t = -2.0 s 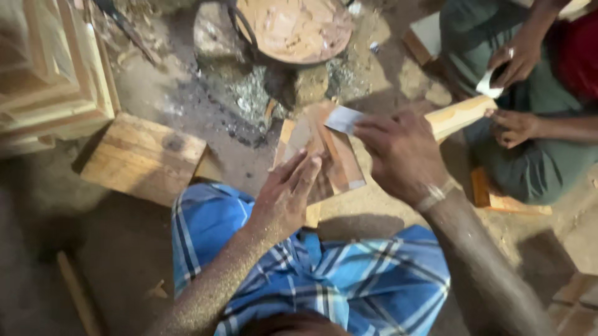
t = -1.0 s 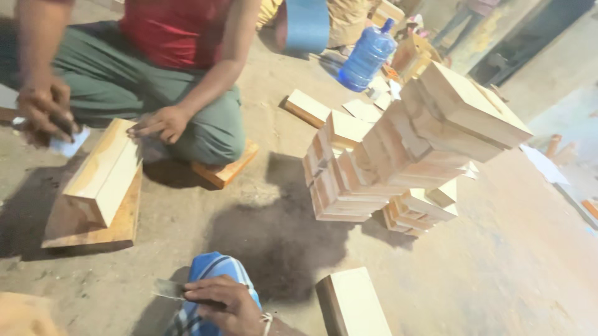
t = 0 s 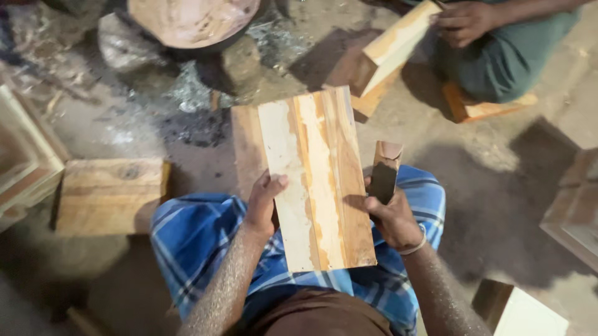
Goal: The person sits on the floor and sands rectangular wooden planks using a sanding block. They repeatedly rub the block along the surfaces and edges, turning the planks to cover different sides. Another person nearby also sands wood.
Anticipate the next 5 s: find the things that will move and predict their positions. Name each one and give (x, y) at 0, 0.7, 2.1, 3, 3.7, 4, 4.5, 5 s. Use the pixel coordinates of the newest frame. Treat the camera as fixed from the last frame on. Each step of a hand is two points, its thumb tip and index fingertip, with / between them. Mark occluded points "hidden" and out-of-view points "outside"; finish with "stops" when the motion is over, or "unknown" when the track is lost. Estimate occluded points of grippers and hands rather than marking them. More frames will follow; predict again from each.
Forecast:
putty knife with black handle: (384, 175) outside hidden (360, 182) (306, 84) (236, 21) (256, 25) (324, 195)
rectangular wooden box: (316, 180) outside hidden hidden hidden hidden hidden hidden
rectangular wooden box: (211, 51) hidden hidden (277, 158) (263, 166) (255, 157) (264, 156) (291, 155)
left hand: (283, 179)/(292, 165) (269, 203)/(269, 212) outside (245, 181)/(213, 174) (283, 201)/(269, 183) (250, 171)/(214, 141) (243, 163)/(229, 156) (253, 144)/(243, 145)
right hand: (367, 200)/(361, 184) outside unknown

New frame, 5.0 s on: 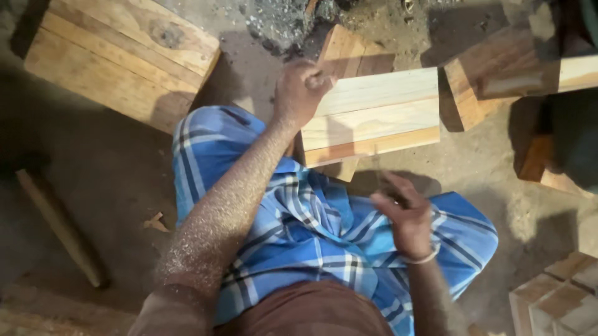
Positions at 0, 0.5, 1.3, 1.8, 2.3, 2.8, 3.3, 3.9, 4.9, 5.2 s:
putty knife with black handle: (388, 185) (339, 177) (366, 177) (422, 152) (448, 156) (336, 183) (399, 148) (353, 153) (445, 120) (335, 144)
left hand: (332, 77)/(318, 71) (298, 221)/(295, 214) (313, 111)/(303, 102) (311, 113)/(300, 104) (310, 113)/(299, 104) (314, 110)/(303, 102) (311, 104)/(298, 100) (318, 106)/(304, 107) (311, 110)/(301, 110) (307, 106)/(298, 109)
right hand: (375, 196)/(384, 171) (332, 199)/(344, 175) (365, 193)/(375, 172) (411, 176)/(420, 158) (445, 168)/(454, 151) (345, 201)/(350, 180) (394, 174)/(405, 150) (349, 168)/(358, 146) (442, 129)/(451, 118) (328, 155)/(342, 149)

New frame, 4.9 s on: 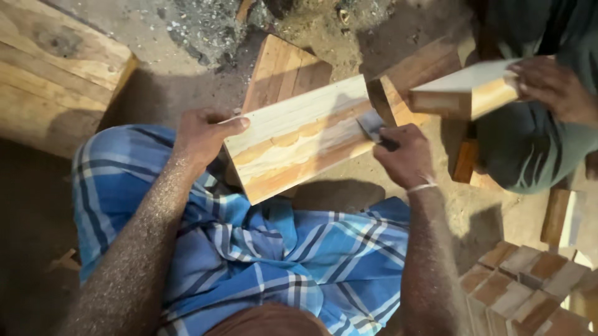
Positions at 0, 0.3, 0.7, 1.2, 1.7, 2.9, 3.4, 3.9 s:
putty knife with black handle: (377, 131) (269, 160) (367, 129) outside outside (336, 173) (341, 93) (344, 233)
rectangular wooden box: (301, 138) (305, 133) (304, 134) (298, 126) (299, 132) (297, 126) stops
left hand: (245, 124)/(236, 123) (242, 119)/(234, 121) (249, 118)/(244, 117) (308, 213)/(293, 164) (329, 168)/(319, 119) (296, 137)/(280, 109) (284, 126)/(279, 99) (283, 133)/(281, 105)
right hand: (375, 139)/(383, 129) (261, 172)/(277, 165) (373, 144)/(371, 131) outside outside (343, 213)/(337, 195) (341, 129)/(341, 111) (348, 253)/(340, 239)

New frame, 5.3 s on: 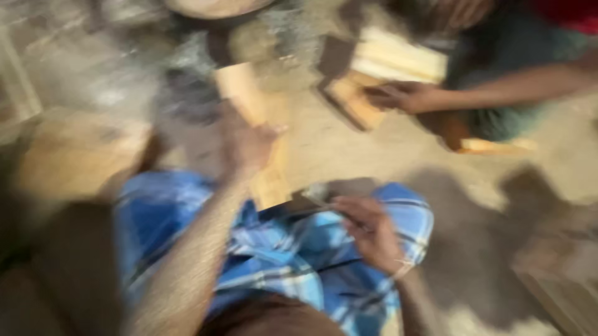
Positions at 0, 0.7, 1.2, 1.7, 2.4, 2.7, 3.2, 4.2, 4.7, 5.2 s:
putty knife with black handle: (332, 203) hidden hidden (348, 193) (263, 105) (308, 208) (316, 187) (336, 229) (348, 186) (275, 95)
rectangular wooden box: (253, 136) hidden hidden (259, 140) (255, 151) (252, 151) (245, 152) (241, 149) (247, 156) (255, 159)

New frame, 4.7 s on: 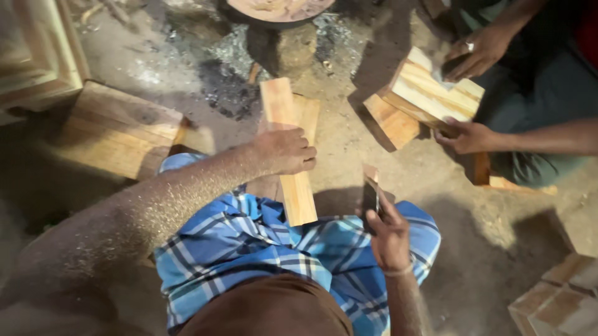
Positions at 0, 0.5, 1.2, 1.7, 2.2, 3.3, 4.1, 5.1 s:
putty knife with black handle: (372, 194) (320, 101) (338, 214) (325, 205) (315, 225) (357, 42) (340, 82) (392, 205)
rectangular wooden box: (287, 152) (295, 156) (294, 153) (288, 146) (289, 150) (311, 153) (307, 138) (296, 136)
left hand: (297, 159)/(307, 157) (268, 177)/(279, 146) (272, 177)/(278, 144) (265, 171)/(270, 137) (267, 170)/(268, 131) (339, 201)/(317, 190) (312, 221)/(287, 145) (299, 158)/(332, 135)
right hand: (365, 213)/(372, 186) (322, 123)/(318, 105) (343, 238)/(334, 224) (337, 238)/(328, 220) (332, 246)/(322, 227) (372, 49)/(367, 40) (351, 116)/(341, 96) (390, 227)/(395, 203)

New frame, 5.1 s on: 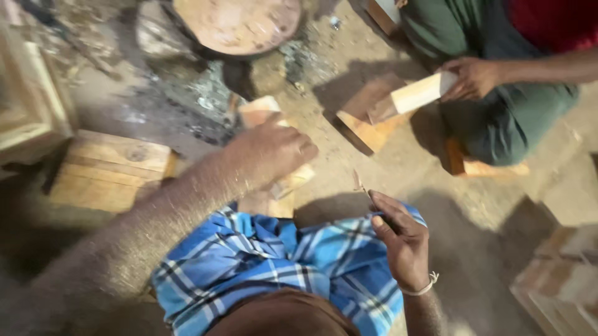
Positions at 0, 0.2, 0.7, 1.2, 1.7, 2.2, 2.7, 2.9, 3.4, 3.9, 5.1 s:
putty knife with black handle: (372, 199) (356, 165) (292, 104) (350, 199) (364, 192) (289, 114) (292, 137) (314, 211) (307, 201) (351, 212) (314, 211)
rectangular wooden box: (275, 149) (279, 147) (279, 147) (284, 149) (271, 153) (278, 159) (279, 158) (277, 156) (270, 148) (267, 155) (269, 162)
left hand: (280, 168)/(307, 144) (276, 178)/(292, 160) (271, 192)/(272, 154) (283, 205)/(271, 170) (291, 154)/(248, 114) (279, 132)/(255, 116) (267, 131)/(258, 123) (268, 129)/(255, 119) (297, 137)/(255, 111) (279, 164)/(291, 148) (256, 194)/(253, 155)
right hand: (374, 219)/(375, 197) (358, 186)/(357, 163) (312, 123)/(299, 107) (364, 230)/(347, 212) (364, 208)/(365, 183) (296, 133)/(292, 114) (305, 156)/(297, 147) (321, 228)/(310, 217) (317, 231)/(309, 216) (351, 228)/(351, 203) (321, 233)/(312, 220)

